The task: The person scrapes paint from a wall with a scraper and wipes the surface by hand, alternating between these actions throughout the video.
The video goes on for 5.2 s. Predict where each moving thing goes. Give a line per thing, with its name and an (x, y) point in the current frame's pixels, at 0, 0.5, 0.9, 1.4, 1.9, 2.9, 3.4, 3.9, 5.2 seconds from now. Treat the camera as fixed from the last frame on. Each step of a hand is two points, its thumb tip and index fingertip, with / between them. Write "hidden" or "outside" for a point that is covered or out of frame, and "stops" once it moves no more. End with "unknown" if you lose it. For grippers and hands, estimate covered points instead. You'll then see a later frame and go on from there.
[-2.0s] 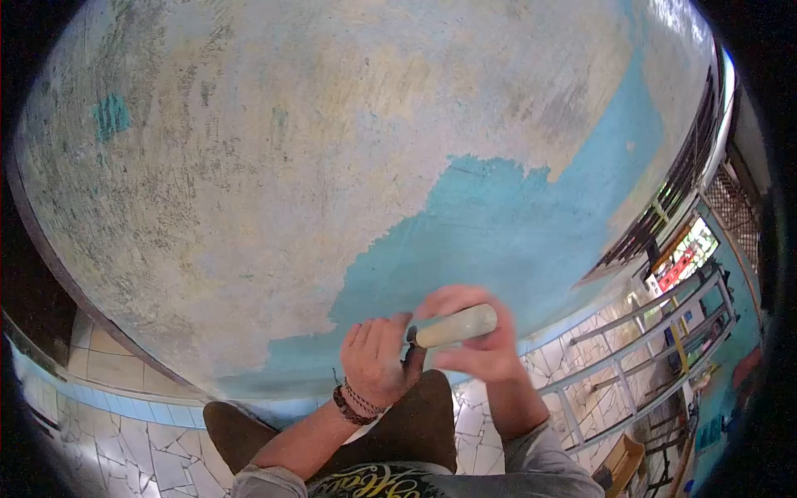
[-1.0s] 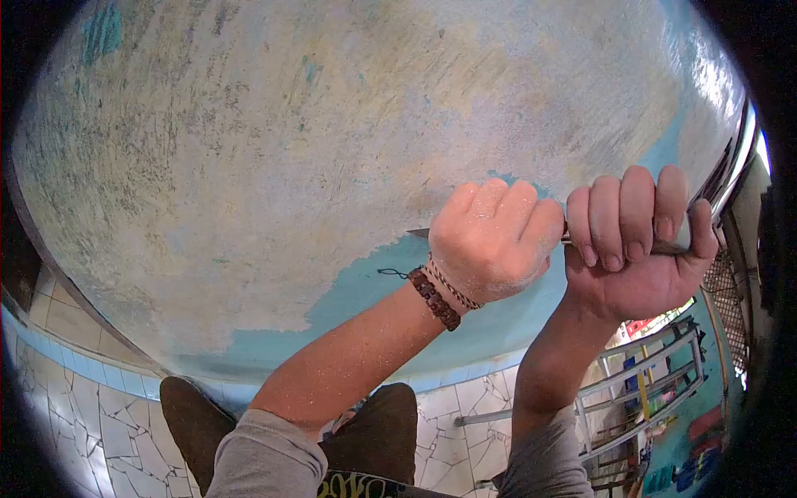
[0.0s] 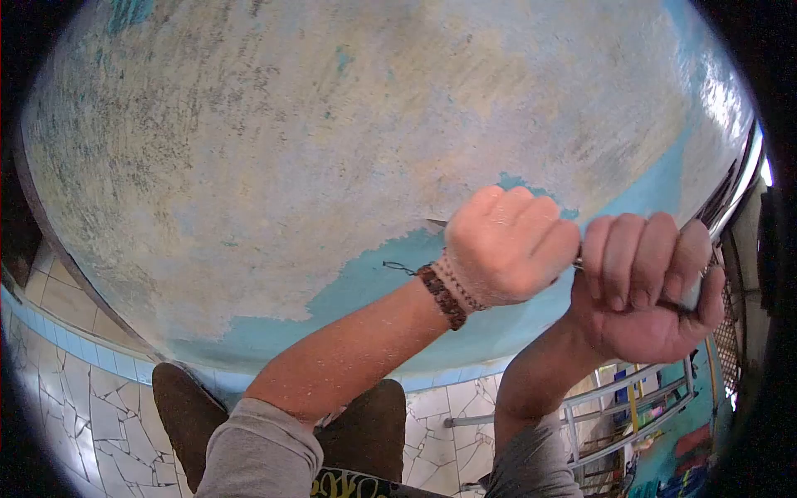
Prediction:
metal paint scraper with pale handle: (578, 259) (540, 262) (526, 271) (539, 265) (494, 276) (487, 285) (500, 295) (454, 296) (447, 302)
left hand: (539, 251)/(541, 245) (507, 258)/(509, 255) (506, 262)/(505, 255) (500, 259)/(499, 251) (481, 274)/(483, 263) (470, 268)/(465, 265) (476, 273)/(475, 271) (459, 284)/(450, 279) (431, 289)/(431, 286)
right hand: (719, 265)/(673, 295) (695, 253)/(645, 288) (677, 258)/(626, 293) (690, 268)/(636, 295) (649, 290)/(584, 317) (656, 293)/(593, 322) (662, 319)/(601, 350) (608, 314)/(549, 340) (589, 332)/(524, 354)

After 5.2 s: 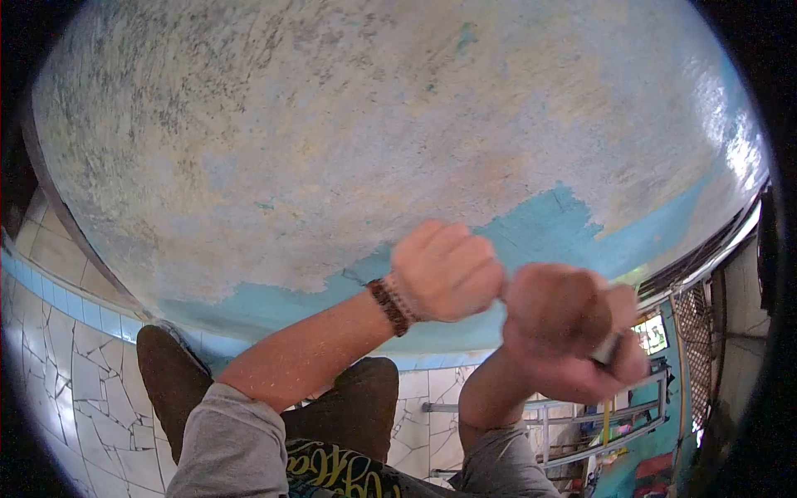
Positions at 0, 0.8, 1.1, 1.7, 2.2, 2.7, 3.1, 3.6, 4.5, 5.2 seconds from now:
metal paint scraper with pale handle: (502, 296) (476, 302) (473, 308) (491, 312) (450, 312) (471, 326) (459, 318) (434, 320) (436, 329) (402, 323)
left hand: (471, 280)/(475, 277) (466, 277)/(464, 282) (468, 279)/(468, 281) (484, 273)/(481, 289) (446, 282)/(440, 293) (454, 289)/(448, 294) (444, 290)/(444, 292) (433, 285)/(426, 295) (425, 299)/(423, 302) (403, 288)/(399, 294)
right hand: (638, 340)/(580, 353) (594, 328)/(541, 344) (596, 349)/(542, 355) (607, 355)/(555, 363) (548, 339)/(505, 356) (581, 387)/(528, 384) (562, 360)/(513, 363) (533, 357)/(488, 360) (524, 386)/(480, 388) (492, 379)/(445, 378)

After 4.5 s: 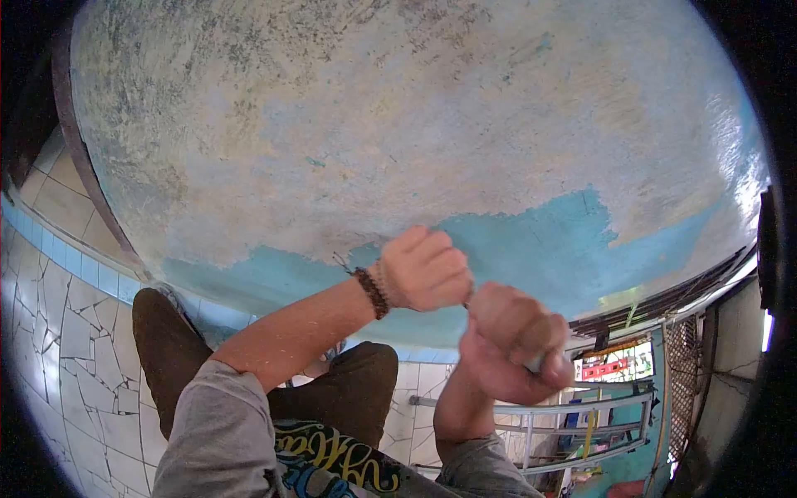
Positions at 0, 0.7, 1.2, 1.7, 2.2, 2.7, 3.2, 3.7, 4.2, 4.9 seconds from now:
metal paint scraper with pale handle: (467, 304) (437, 294) (438, 297) (419, 294) (399, 297) (468, 299) (500, 301) (447, 288) (471, 297) (462, 304)
left hand: (452, 278)/(451, 280) (431, 265)/(430, 270) (432, 277)/(424, 276) (419, 266)/(415, 275) (394, 272)/(392, 274) (454, 311)/(455, 292) (497, 268)/(486, 279) (448, 249)/(436, 278) (464, 255)/(455, 283) (459, 256)/(444, 286)
right hand: (554, 359)/(511, 360) (529, 347)/(482, 347) (534, 327)/(491, 333) (505, 360)/(453, 348) (492, 337)/(444, 341) (572, 333)/(532, 340) (602, 345)/(557, 344) (511, 321)/(491, 326) (553, 353)/(515, 348) (541, 361)/(506, 357)

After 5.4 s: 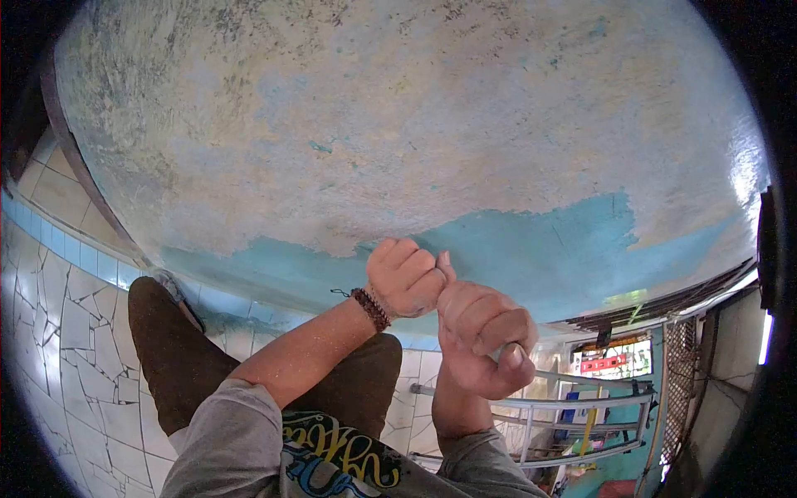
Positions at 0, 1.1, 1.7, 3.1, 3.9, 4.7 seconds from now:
metal paint scraper with pale handle: (440, 303) (441, 302) (425, 304) (441, 307) (455, 313) (390, 345)
left hand: (439, 254)/(430, 284) (444, 262)/(430, 286) (439, 270)/(418, 292) (449, 270)/(429, 289) (461, 277)/(443, 290) (380, 318)/(405, 283)
right hand: (511, 356)/(480, 347) (515, 353)/(479, 342) (490, 352)/(461, 348) (524, 356)/(490, 353) (536, 363)/(499, 362) (393, 366)/(388, 333)

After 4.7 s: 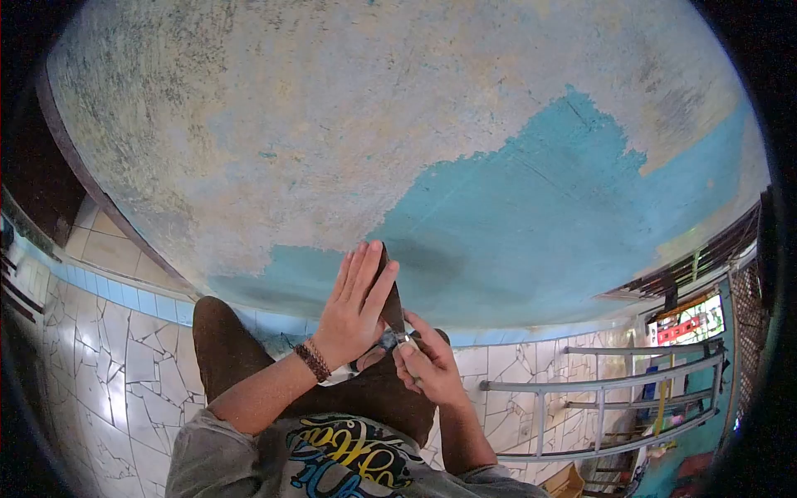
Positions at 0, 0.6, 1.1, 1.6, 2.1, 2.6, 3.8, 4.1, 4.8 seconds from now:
metal paint scraper with pale handle: (397, 326) (413, 294) (391, 287) (365, 367) (359, 360) (372, 358) (363, 323) (335, 302) (347, 289)
left hand: (384, 301)/(394, 261) (385, 286)/(397, 260) (369, 278)/(378, 250) (353, 323)/(354, 295) (375, 237)/(361, 189) (367, 195)/(351, 133) (331, 303)/(324, 275) (326, 271)/(340, 272) (350, 246)/(351, 263)
right hand: (404, 348)/(401, 317) (421, 319)/(411, 292) (407, 312)/(396, 285) (371, 386)/(365, 374) (369, 385)/(367, 368) (387, 390)/(386, 370) (366, 342)/(353, 332) (337, 317)/(325, 312) (343, 301)/(327, 297)

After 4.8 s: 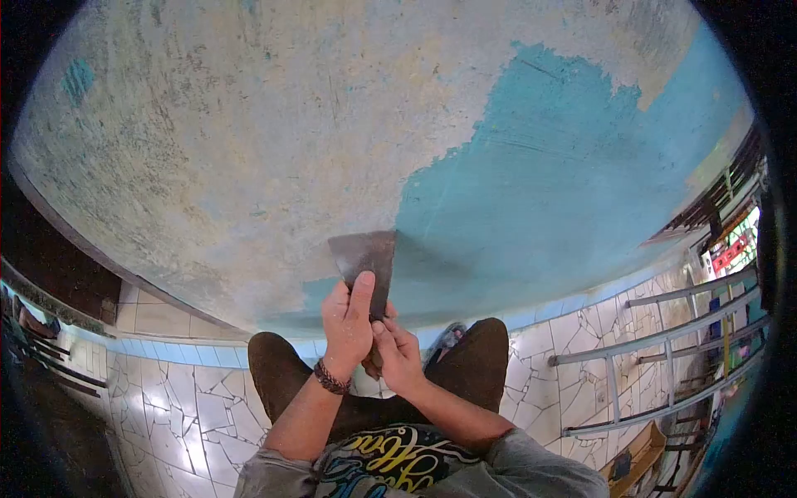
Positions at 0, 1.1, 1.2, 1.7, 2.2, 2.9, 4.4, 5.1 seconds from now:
metal paint scraper with pale handle: (375, 311) (375, 320) (362, 311) (353, 316) (438, 303) (453, 333) (662, 199) (678, 26)
left hand: (365, 271)/(373, 285) (352, 289)/(368, 301) (339, 282)/(356, 292) (327, 286)/(345, 294) (325, 280)/(302, 261) (445, 224)/(450, 170) (610, 238)/(634, 179) (650, 37)/(646, 32)
right hand: (375, 322)/(360, 322) (376, 332)/(376, 314) (367, 322)/(364, 304) (358, 331)/(356, 311) (432, 321)/(419, 318) (463, 370)/(470, 347) unknown

